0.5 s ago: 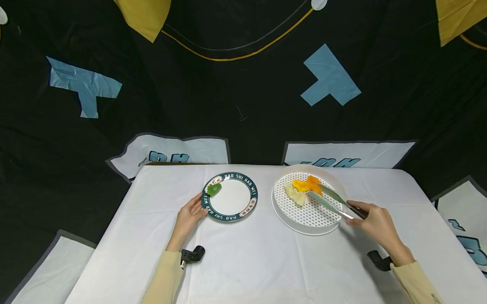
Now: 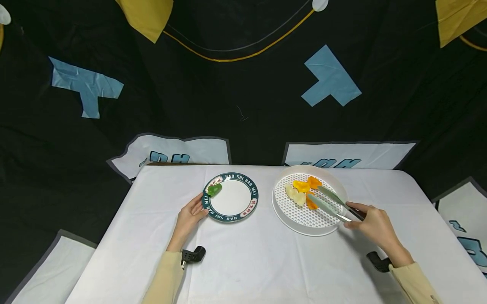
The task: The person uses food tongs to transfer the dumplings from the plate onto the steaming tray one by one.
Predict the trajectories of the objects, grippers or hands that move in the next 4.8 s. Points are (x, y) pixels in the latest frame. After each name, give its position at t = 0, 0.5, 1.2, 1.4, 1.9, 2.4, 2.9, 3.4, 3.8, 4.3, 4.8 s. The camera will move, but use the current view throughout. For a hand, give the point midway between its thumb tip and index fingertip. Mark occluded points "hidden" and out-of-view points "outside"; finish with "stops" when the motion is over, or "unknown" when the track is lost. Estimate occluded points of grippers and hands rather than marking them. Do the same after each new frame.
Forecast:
pale green food tongs: (340, 208) (321, 201) (266, 199) (255, 200) (244, 195) (241, 196) (243, 197) (266, 187) (295, 191) (314, 200) (313, 209)
green dumpling: (215, 189) (215, 189) (215, 189) (215, 189) (215, 189) (214, 191) (217, 192) (242, 180) (270, 181) (289, 189) (292, 201)
right hand: (339, 212) (321, 205) (266, 202) (255, 202) (241, 196) (235, 196) (238, 195) (264, 189) (292, 193) (312, 202) (308, 210)

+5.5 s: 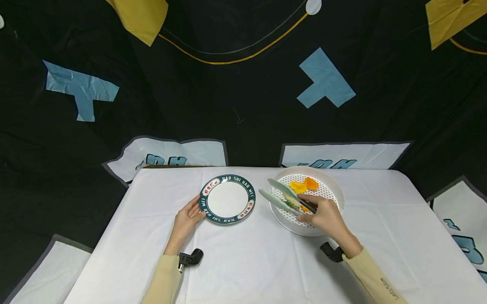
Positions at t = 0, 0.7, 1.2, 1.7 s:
pale green food tongs: (294, 203) (259, 213) (254, 217) (252, 219)
right hand: (291, 206) (259, 215) (253, 220) (251, 221)

